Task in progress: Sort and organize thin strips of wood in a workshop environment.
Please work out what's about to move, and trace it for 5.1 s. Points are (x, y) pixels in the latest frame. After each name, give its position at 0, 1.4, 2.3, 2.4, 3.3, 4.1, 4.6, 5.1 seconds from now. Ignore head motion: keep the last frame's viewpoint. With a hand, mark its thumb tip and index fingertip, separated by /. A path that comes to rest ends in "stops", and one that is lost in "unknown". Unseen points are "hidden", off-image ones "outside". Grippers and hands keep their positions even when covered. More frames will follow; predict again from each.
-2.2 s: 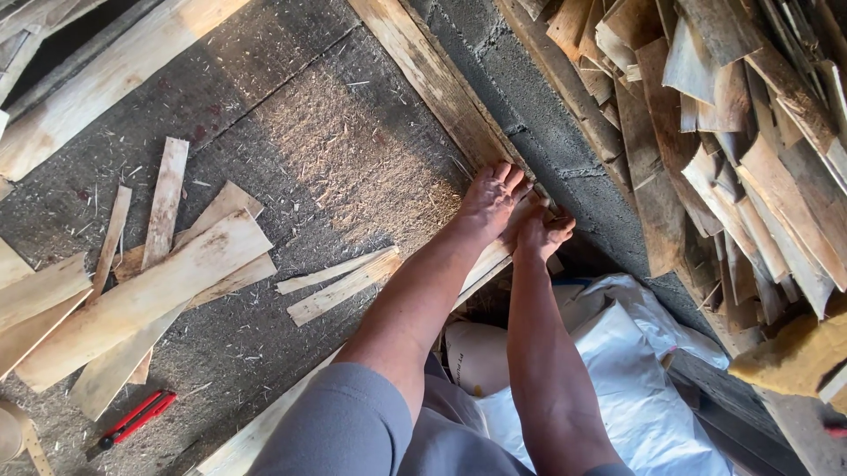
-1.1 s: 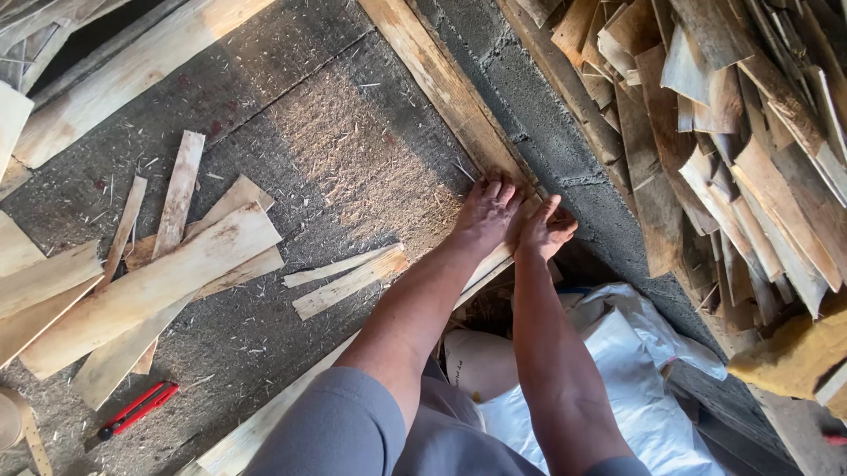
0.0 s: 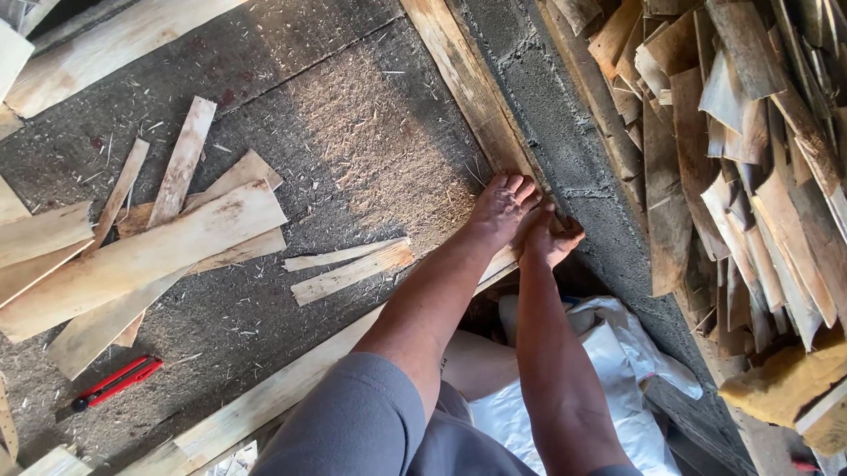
red utility knife: (116, 383) (116, 383) (125, 379) (121, 385) (153, 370) stops
left hand: (504, 212)/(527, 200) outside (26, 454)/(4, 455) (24, 453)/outside outside outside outside outside
right hand: (549, 205)/(570, 217) (356, 256)/(361, 242) (81, 446)/(55, 447) (52, 458)/(29, 459) outside outside outside outside

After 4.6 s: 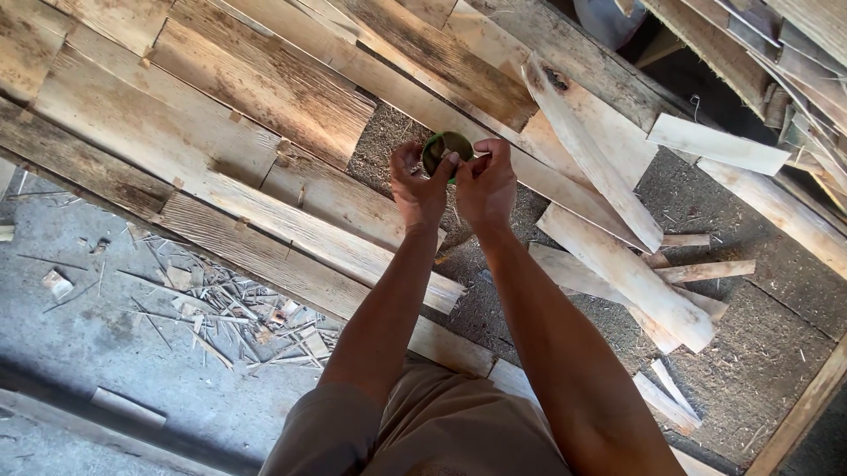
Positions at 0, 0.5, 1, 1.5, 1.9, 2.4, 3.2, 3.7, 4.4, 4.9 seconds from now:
small piece of brown paper tape: (461, 159) (462, 160) (455, 161) (449, 155) (449, 161) (502, 223) (711, 354) (807, 385) (808, 379) (814, 380)
left hand: (457, 155)/(416, 143) (445, 150)/(412, 140) (445, 156)/(431, 133) (441, 154)/(426, 136) (440, 160)/(422, 143) (504, 221)/(495, 192) (716, 358)/(723, 331) (763, 344)/(788, 339) (781, 339)/(814, 314) (795, 335)/(821, 309)
right hand: (463, 161)/(480, 150) (476, 167)/(493, 154) (467, 161)/(483, 142) (454, 154)/(481, 150) (470, 159)/(476, 161) (509, 229)/(507, 223) (710, 360)/(702, 358) (815, 388)/(826, 385) (811, 384)/(820, 384) (817, 389)/(825, 389)

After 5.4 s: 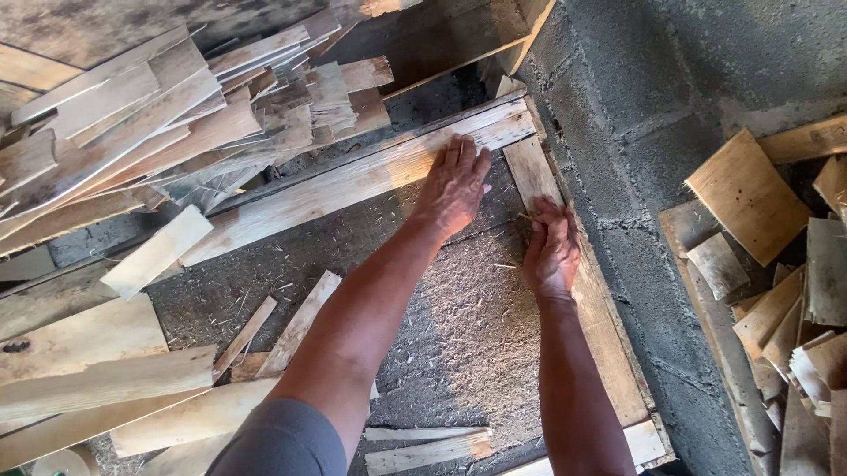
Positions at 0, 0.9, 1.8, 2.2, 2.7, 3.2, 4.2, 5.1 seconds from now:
small piece of brown paper tape: (527, 217) (520, 131) (514, 130) (509, 126) hidden hidden hidden hidden
left hand: (475, 177)/(480, 148) (491, 188)/(505, 155) (476, 194)/(509, 146) (478, 199)/(509, 136) (466, 192)/(505, 139) (474, 192)/(507, 135) (485, 150)/(515, 121) (478, 148)/(513, 116)
right hand: (540, 217)/(539, 217) (535, 139)/(530, 146) (526, 133)/(521, 145) (521, 131)/(517, 146) (532, 160)/(540, 152) (505, 152)/(517, 124) stops

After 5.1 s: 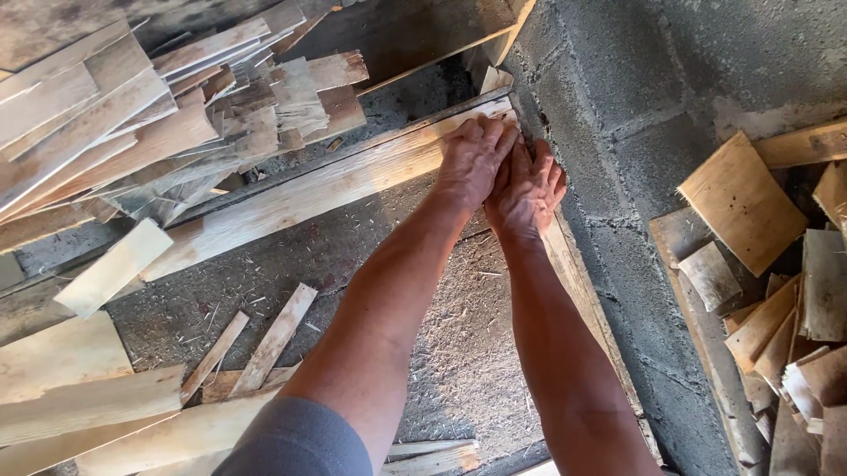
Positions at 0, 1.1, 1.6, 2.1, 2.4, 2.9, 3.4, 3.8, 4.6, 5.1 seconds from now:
wide pale wood strip: (185, 439) (185, 439) (185, 439) (185, 439) (185, 439) (185, 439) (185, 439) (215, 444) outside outside
short pale wood slat: (430, 463) (430, 463) (430, 463) (430, 463) (430, 463) (435, 468) (407, 474) outside stops
short thin tapered wood sliver: (426, 447) (426, 447) (426, 447) (426, 447) (426, 447) (444, 429) (433, 412) hidden hidden (413, 421)
left hand: (475, 158)/(512, 124) (425, 264)/(424, 229) outside outside outside outside outside outside outside outside
right hand: (501, 164)/(519, 133) (498, 167)/(532, 145) (474, 168)/(496, 140) (428, 322)/(435, 284) (404, 468)/(402, 405) (426, 451)/(413, 410) (416, 419)/(405, 393) (345, 376)/(318, 340) (362, 435)/(364, 403) outside

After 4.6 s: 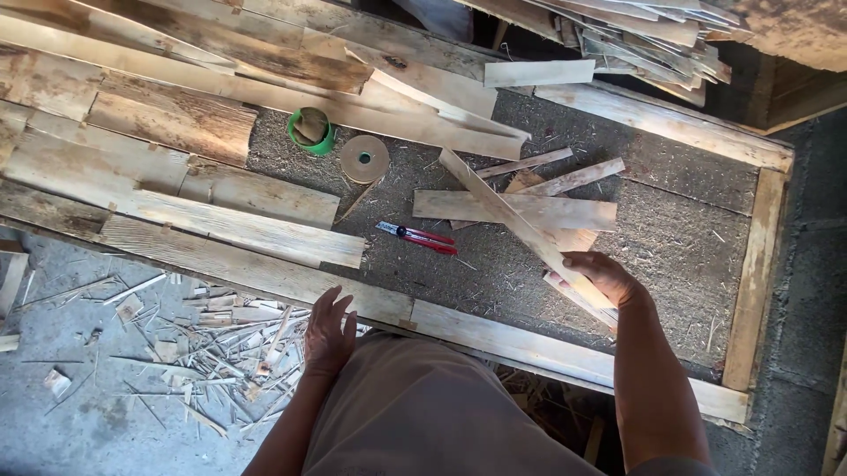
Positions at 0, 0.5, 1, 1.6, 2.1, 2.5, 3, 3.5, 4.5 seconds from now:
wide pale wood strip: (529, 235) (456, 268) (442, 288) (444, 279) (442, 279) (434, 273) stops
very long tan wood strip: (265, 94) (265, 94) (265, 94) (298, 107) (298, 107) (266, 106) (209, 130) (118, 134) (137, 130)
left hand: (352, 314)/(349, 297) (416, 294)/(411, 281) (400, 285)/(404, 285) (404, 279)/(411, 279) (411, 274)/(421, 293) (404, 232)/(410, 238) (347, 197)/(325, 188) (221, 181)/(207, 166) (280, 226)/(257, 211)
right hand: (564, 265)/(552, 260) (521, 315)/(509, 267) (513, 208)/(517, 175) (526, 175)/(520, 149) (537, 148)/(528, 141) (531, 144)/(521, 146) (424, 231)/(417, 213) (489, 275)/(495, 242) (526, 240)/(522, 189)

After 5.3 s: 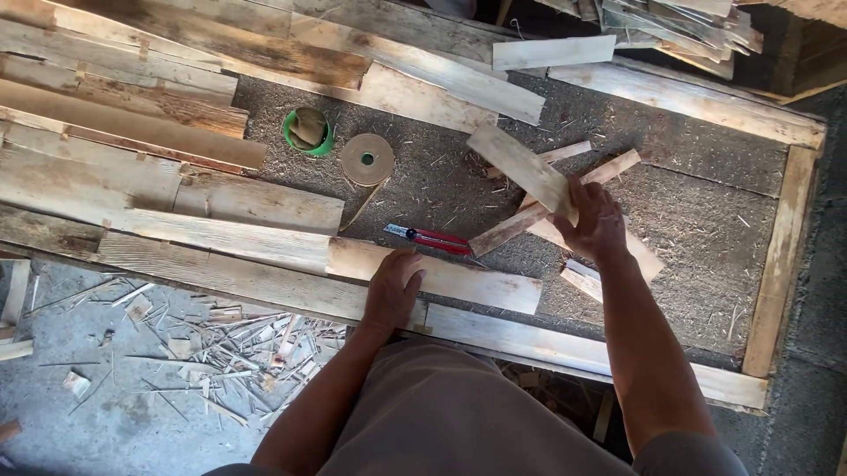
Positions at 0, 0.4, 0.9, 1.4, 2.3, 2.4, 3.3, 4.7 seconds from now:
grey-beige stained wood strip: (562, 198) (539, 199) (502, 210) (397, 175) outside outside outside hidden
pale wood strip with dark knot: (430, 69) (430, 69) (430, 69) (430, 69) (430, 69) (430, 69) (430, 69) (429, 93)
narrow brown-spotted wood strip: (553, 204) (553, 204) (553, 204) (553, 204) (553, 204) (553, 204) (553, 204) (570, 189)
left hand: (420, 273)/(414, 255) (422, 270)/(416, 254) (480, 295)/(473, 271) (426, 258)/(427, 248) outside outside outside (468, 105)/(482, 84)
right hand: (553, 218)/(571, 175) (540, 208)/(533, 204) (491, 213)/(502, 194) (457, 228)/(463, 197) (491, 288)/(515, 255) (492, 291)/(516, 259) (493, 300)/(518, 263) (500, 254)/(533, 245)

